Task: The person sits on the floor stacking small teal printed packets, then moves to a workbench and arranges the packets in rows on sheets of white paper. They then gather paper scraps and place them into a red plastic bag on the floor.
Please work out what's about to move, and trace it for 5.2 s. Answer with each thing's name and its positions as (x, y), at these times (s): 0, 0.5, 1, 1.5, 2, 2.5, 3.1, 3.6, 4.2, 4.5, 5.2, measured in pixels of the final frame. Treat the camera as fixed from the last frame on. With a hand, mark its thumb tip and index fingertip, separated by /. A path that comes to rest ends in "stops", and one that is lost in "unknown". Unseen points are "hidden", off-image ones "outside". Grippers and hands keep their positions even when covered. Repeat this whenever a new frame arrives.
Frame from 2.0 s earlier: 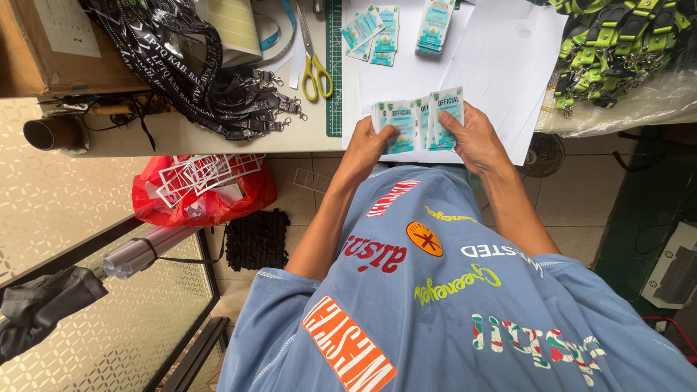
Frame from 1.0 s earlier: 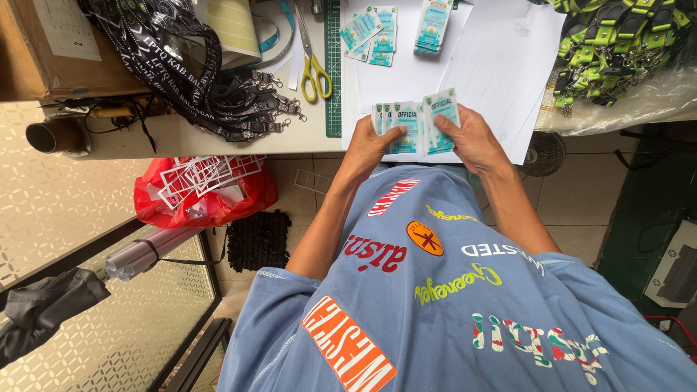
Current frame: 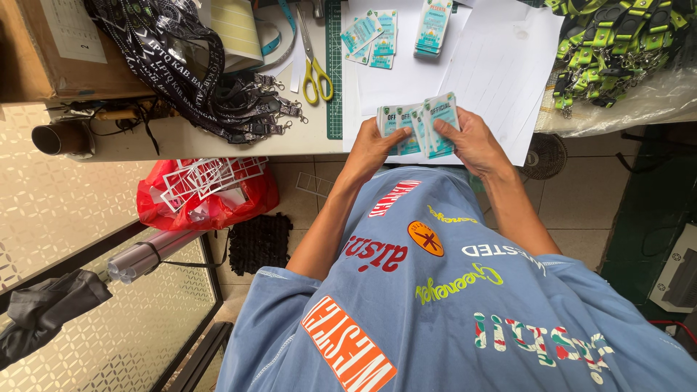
stack of teal OFFICIAL cards: (420, 127) (421, 128) (423, 132) (433, 130) (431, 123) (418, 131) (423, 115) (428, 107) (417, 131) (426, 122) (420, 125)
left hand: (407, 133)/(410, 127) (409, 133)/(412, 127) (410, 137)/(414, 133) (398, 128)/(408, 125) (390, 116)/(413, 115) (383, 106)/(405, 98) (401, 117)/(404, 109) (384, 105)/(385, 98) (403, 117)/(398, 114) (394, 119)/(390, 101) (390, 126)/(394, 113)
right hand: (437, 122)/(428, 116) (439, 123)/(428, 117) (441, 126)/(430, 121) (442, 127)/(434, 119) (445, 123)/(434, 119) (431, 141)/(420, 136) (447, 118)/(436, 108) (455, 110)/(448, 99) (428, 141)/(422, 131) (445, 126)/(435, 119) (441, 129)/(433, 115)

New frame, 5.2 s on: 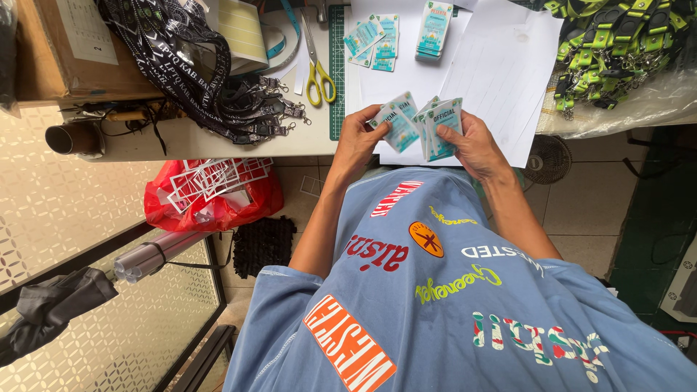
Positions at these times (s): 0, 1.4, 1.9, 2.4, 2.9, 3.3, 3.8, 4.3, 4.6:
stack of teal OFFICIAL cards: (420, 125) (402, 152) (408, 160) (413, 162) (410, 170) (412, 170) (413, 170) (411, 167) (411, 159)
left hand: (390, 126)/(395, 113) (404, 138)/(416, 129) (404, 144)/(420, 143) (411, 145)/(429, 153) (414, 152)/(426, 162) (413, 169)/(423, 166) (416, 161)/(426, 163) (414, 152)/(425, 159) (409, 144)/(424, 155)
right hand: (440, 128)/(433, 115) (403, 161)/(417, 129) (395, 191)/(396, 120) (407, 196)/(413, 126) (404, 205)/(409, 133) (405, 207)/(405, 143) (412, 200)/(407, 144) (407, 201)/(403, 140) (406, 190)/(404, 131)

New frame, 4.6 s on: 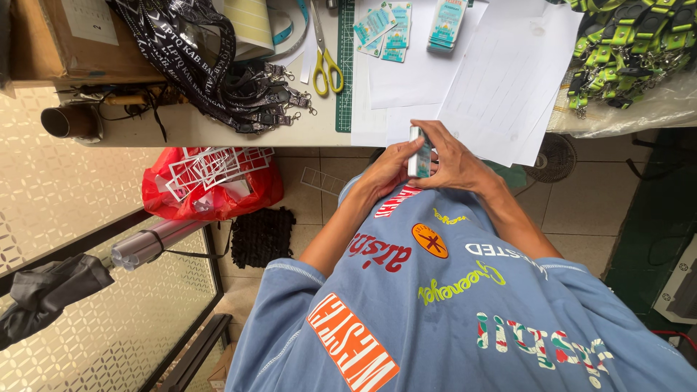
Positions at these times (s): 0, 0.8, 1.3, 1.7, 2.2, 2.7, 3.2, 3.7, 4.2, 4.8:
stack of teal OFFICIAL cards: (419, 154) (453, 96) stops
small bunch of teal printed cards: (383, 30) (388, 26) (384, 31) (380, 47) (394, 108) (408, 115) (400, 102) (404, 97) (403, 95) (407, 99)
left hand: (418, 139)/(433, 150) (390, 35)/outside (387, 43)/(366, 13) (375, 41)/(362, 31) (401, 103)/(414, 112) (407, 113)/(417, 111) (391, 118)/(401, 102) (389, 97)/(390, 95) (385, 98)/(384, 91) (386, 100)/(398, 96)
right hand: (414, 186)/(414, 124) (409, 85)/(419, 60) (389, 33)/(399, 30) (387, 45)/(387, 39) (386, 132)/(389, 56) (408, 145)/(413, 65) (442, 80)/(435, 72) (428, 98)/(425, 89) (445, 82)/(443, 66) (428, 91)/(420, 83)

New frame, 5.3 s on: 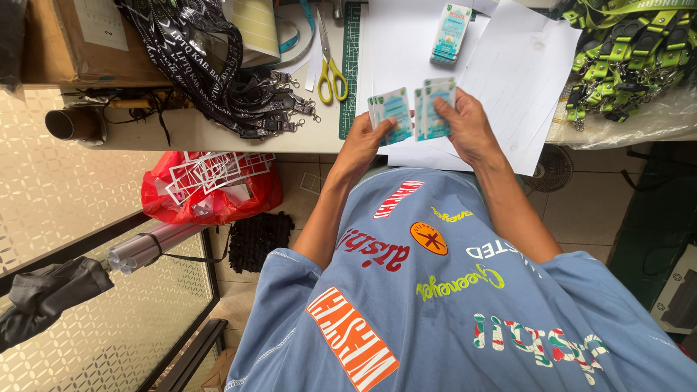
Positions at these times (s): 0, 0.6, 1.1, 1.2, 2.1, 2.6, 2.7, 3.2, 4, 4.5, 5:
stack of teal OFFICIAL cards: (455, 107) (455, 107) (455, 107) (455, 107) (455, 107) (455, 107) (455, 107) (455, 107) (440, 112) (414, 119) (416, 119)
small bunch of teal printed cards: (414, 112) (407, 119) (405, 117) (417, 111) (416, 109) (390, 135) (393, 131) (389, 33) stops
left hand: (395, 121)/(403, 113) (402, 128)/(407, 124) (396, 128)/(404, 126) (390, 126)/(402, 119) (371, 113)/(391, 113) (394, 126)/(405, 130) (397, 127)/(408, 128) (388, 33)/(371, 17) (439, 100)/(431, 84) (423, 114)/(432, 119) (413, 120)/(419, 111)
right hand: (436, 100)/(427, 94) (422, 108)/(414, 106) (422, 107)/(414, 103) (436, 98)/(427, 93) (413, 109)/(420, 102) (394, 158)/(382, 96) (397, 152)/(380, 94) (466, 106)/(477, 96) (438, 116)/(437, 110) (404, 159)/(425, 79) (418, 129)/(422, 107)

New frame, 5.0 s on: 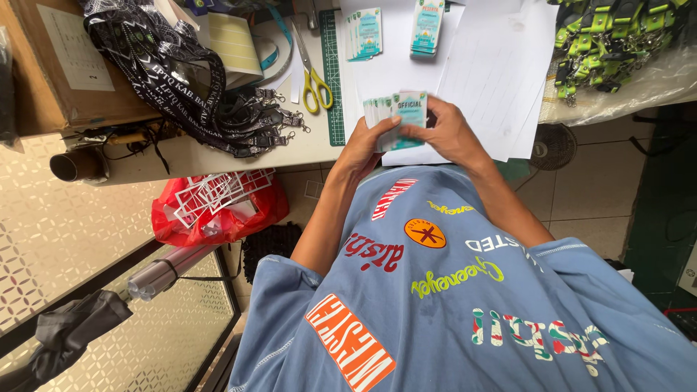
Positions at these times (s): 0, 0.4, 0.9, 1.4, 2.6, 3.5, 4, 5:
stack of teal OFFICIAL cards: (399, 120) (405, 112) (407, 113) (415, 108) (405, 122) (405, 119) (413, 115) (410, 121)
left hand: (397, 120)/(402, 111) (402, 127)/(401, 111) (398, 129)/(399, 116) (391, 126)/(394, 113) (397, 136)/(398, 126) (395, 131)/(398, 119) (392, 128)/(401, 112) (392, 125)/(395, 119)
right hand: (403, 128)/(405, 105) (423, 111)/(421, 102) (425, 111)/(420, 102) (433, 99)/(429, 90) (418, 120)/(413, 115) (424, 111)/(418, 103) (431, 106)/(424, 97) (430, 116)/(419, 103)

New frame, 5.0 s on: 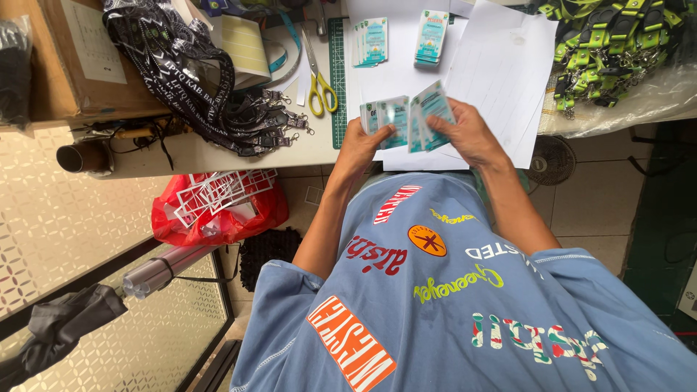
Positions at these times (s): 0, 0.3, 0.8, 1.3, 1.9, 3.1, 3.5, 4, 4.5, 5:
stack of teal OFFICIAL cards: (412, 120) (409, 122) (408, 118) (411, 117) (419, 111) (412, 117) (419, 108) (437, 99) (428, 111) (411, 124)
left hand: (394, 128)/(397, 122) (398, 135)/(399, 125) (394, 125)/(399, 117) (393, 128)/(400, 121) (389, 127)/(398, 124) (401, 125)/(404, 121) (394, 124)/(399, 121) (387, 114)/(391, 112) (395, 118)/(405, 117) (402, 118)/(404, 139)
right hand: (431, 120)/(421, 108) (421, 121)/(414, 114) (424, 116)/(417, 107) (427, 114)/(421, 104) (440, 105)/(431, 96) (425, 115)/(418, 109) (436, 103)/(429, 96) (455, 95)/(447, 84) (445, 107)/(434, 100) (415, 123)/(410, 116)

